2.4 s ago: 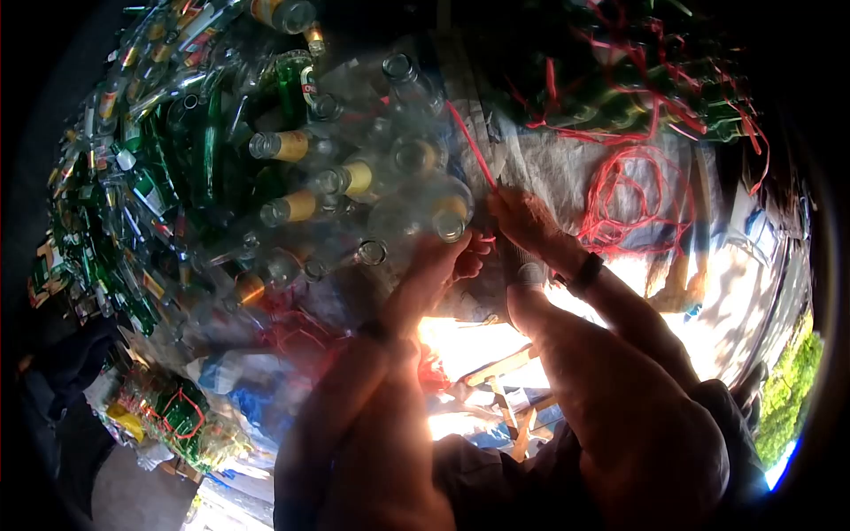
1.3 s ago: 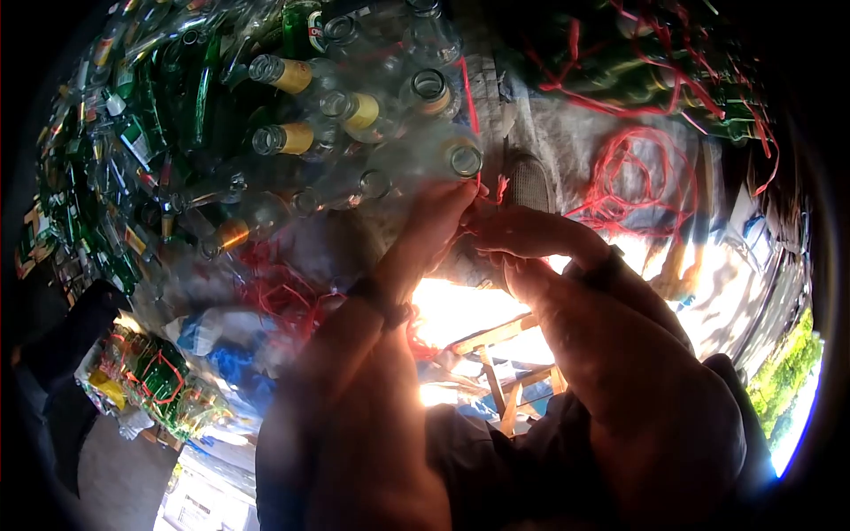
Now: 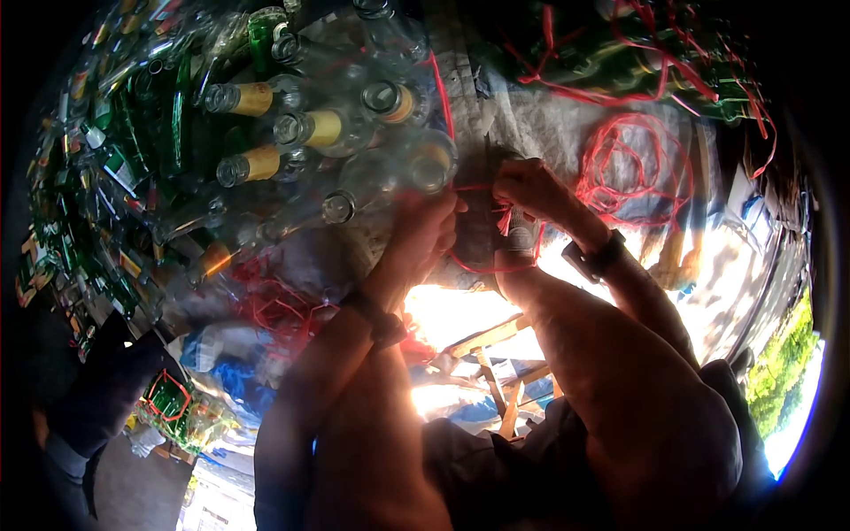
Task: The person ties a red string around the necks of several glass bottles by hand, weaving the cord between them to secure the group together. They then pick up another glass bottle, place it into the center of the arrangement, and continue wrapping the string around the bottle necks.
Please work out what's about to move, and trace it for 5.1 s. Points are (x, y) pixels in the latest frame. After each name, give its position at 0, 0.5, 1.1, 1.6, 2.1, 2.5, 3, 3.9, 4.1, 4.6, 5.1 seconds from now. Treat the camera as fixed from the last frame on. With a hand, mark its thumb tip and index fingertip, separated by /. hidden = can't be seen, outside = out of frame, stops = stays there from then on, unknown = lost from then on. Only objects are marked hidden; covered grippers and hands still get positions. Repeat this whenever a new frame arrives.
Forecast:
red string: (481, 189) (478, 194) (471, 187) (460, 187) (460, 188) (459, 194) (458, 168) (458, 157) (457, 158) (456, 150) (456, 149)
left hand: (455, 188)/(455, 200) (451, 190)/(454, 198) (455, 188)/(454, 203) (450, 186)/(452, 199) (447, 189)/(450, 198) (448, 186)/(451, 199) (438, 183)/(440, 193) (435, 180)/(437, 187) (434, 183)/(424, 196) (433, 184)/(431, 192) (432, 184)/(430, 192)
right hand: (500, 181)/(504, 194) (492, 190)/(496, 202) (473, 154)/(468, 176) (457, 175)/(459, 180) (449, 195)/(451, 202) (465, 190)/(472, 193) (477, 144)/(488, 144) (470, 156)/(465, 149) (466, 164)/(469, 161) (468, 149)/(476, 151) (467, 147)/(473, 148)

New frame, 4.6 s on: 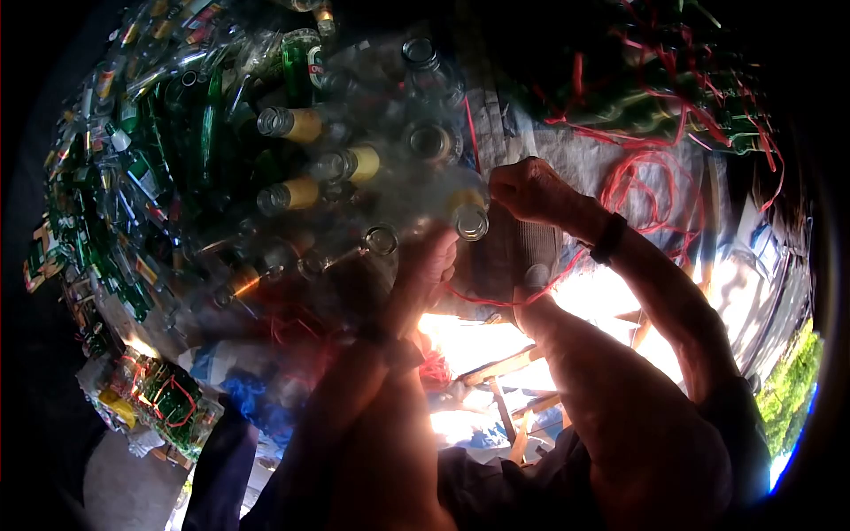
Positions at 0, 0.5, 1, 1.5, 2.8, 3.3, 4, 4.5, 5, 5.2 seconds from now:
red string: (483, 189) (484, 188) (484, 187) (484, 218) (476, 234) (477, 238) (475, 231) stops
left hand: (460, 220)/(458, 228) (459, 220)/(457, 228) (463, 223)/(456, 224) (470, 219)/(459, 236) (469, 218)/(471, 232) (469, 223)/(479, 236) (464, 218)/(463, 228) (463, 226)/(466, 231) (468, 228)/(465, 219) (469, 228)/(469, 218)
right hand: (495, 188)/(502, 190) (494, 186)/(499, 187) (494, 188)/(499, 189) (490, 227)/(488, 225) (475, 210)/(471, 219) stops

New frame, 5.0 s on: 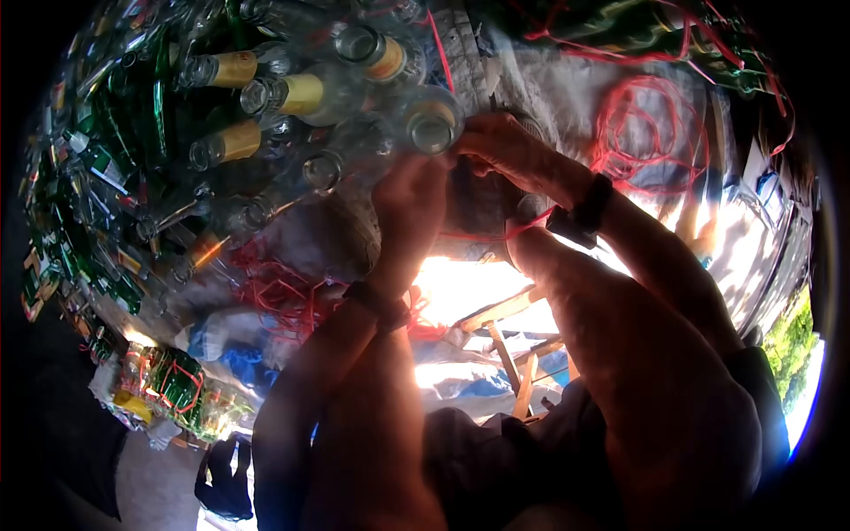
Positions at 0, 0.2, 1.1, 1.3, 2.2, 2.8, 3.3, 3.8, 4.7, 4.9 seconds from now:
left hand: (444, 156)/(441, 147) (446, 157)/(444, 146) (458, 144)/(455, 147) (457, 144)/(453, 146) (443, 146)/(449, 152) (447, 152)/(453, 153) (446, 151)/(449, 150) (448, 150)/(449, 147) (438, 139)/(445, 149) (439, 139)/(445, 147)

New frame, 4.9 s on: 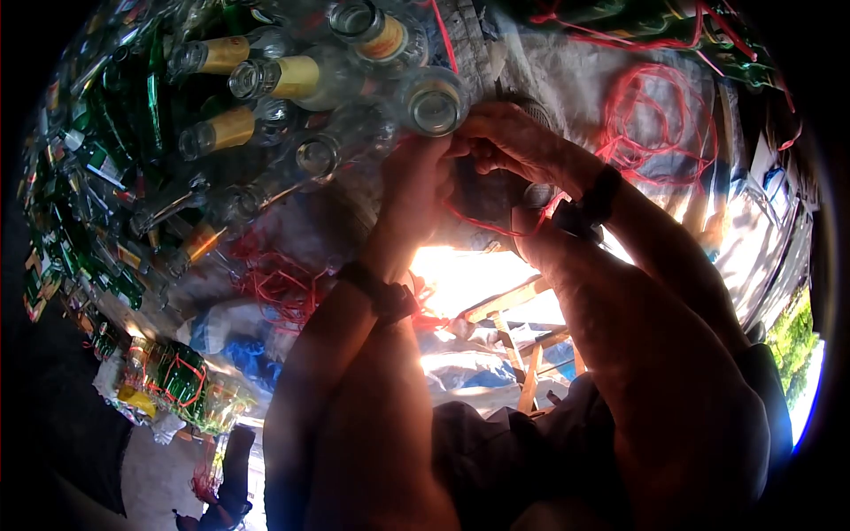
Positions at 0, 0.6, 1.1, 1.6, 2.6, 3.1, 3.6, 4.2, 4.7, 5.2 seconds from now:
left hand: (442, 123)/(449, 132) (453, 129)/(451, 139) (442, 128)/(448, 145) (446, 130)/(451, 145) (446, 138)/(442, 131) (439, 140)/(439, 136) (448, 143)/(444, 139) (456, 137)/(449, 134) stops
right hand: (456, 121)/(452, 131) (464, 132)/(458, 139) (464, 130)/(459, 139) (463, 131)/(458, 137) (461, 136)/(456, 145) (455, 136)/(453, 146) (456, 136)/(458, 148) (464, 136)/(457, 142) (460, 136)/(457, 141) (458, 142)/(457, 144)

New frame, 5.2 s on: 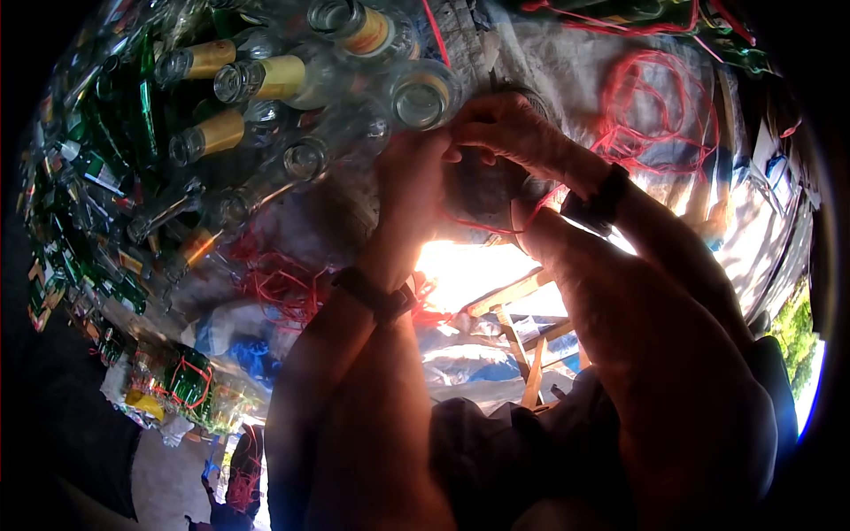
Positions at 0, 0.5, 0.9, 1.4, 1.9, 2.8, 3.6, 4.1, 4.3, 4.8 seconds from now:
right hand: (452, 135)/(451, 137) (454, 133)/(456, 129) (461, 127)/(454, 130) (461, 125)/(451, 128) (457, 124)/(455, 129) (463, 86)/(463, 113) (459, 97)/(456, 104) (459, 98)/(459, 103) (460, 125)/(473, 123) (473, 138)/(472, 144)

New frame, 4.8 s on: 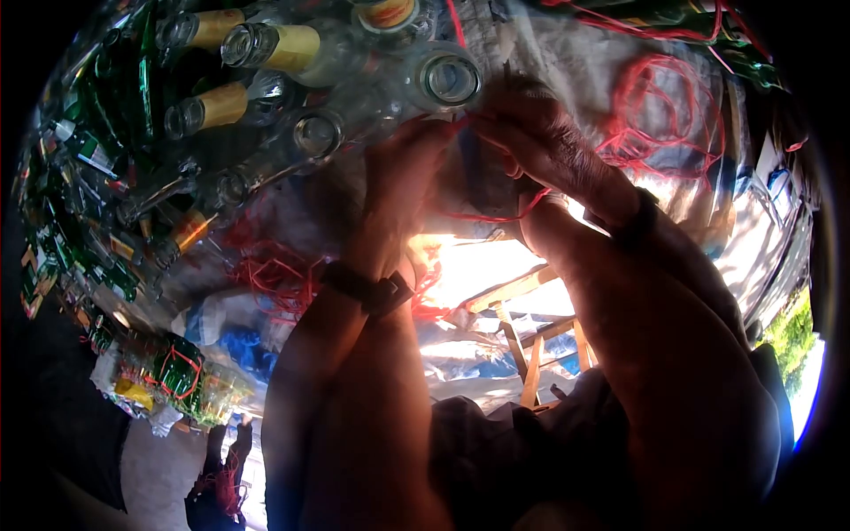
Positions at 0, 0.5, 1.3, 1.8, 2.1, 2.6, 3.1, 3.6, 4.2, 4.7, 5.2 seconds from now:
red string: (464, 122) (470, 123) (466, 121) (471, 142) (467, 133) (444, 127) stops
left hand: (455, 120)/(450, 121) (458, 120)/(452, 118) (453, 117)/(451, 114) (453, 116)/(449, 138) (458, 170)/(464, 164) (356, 264)/(349, 216) (381, 185)/(316, 94) (397, 151)/(356, 102) (391, 164)/(362, 122) (386, 164)/(361, 125) (386, 169)/(355, 126)
right hand: (489, 127)/(487, 133) (473, 123)/(476, 111) (458, 110)/(464, 111) (466, 120)/(468, 130) (520, 107)/(517, 108) unknown

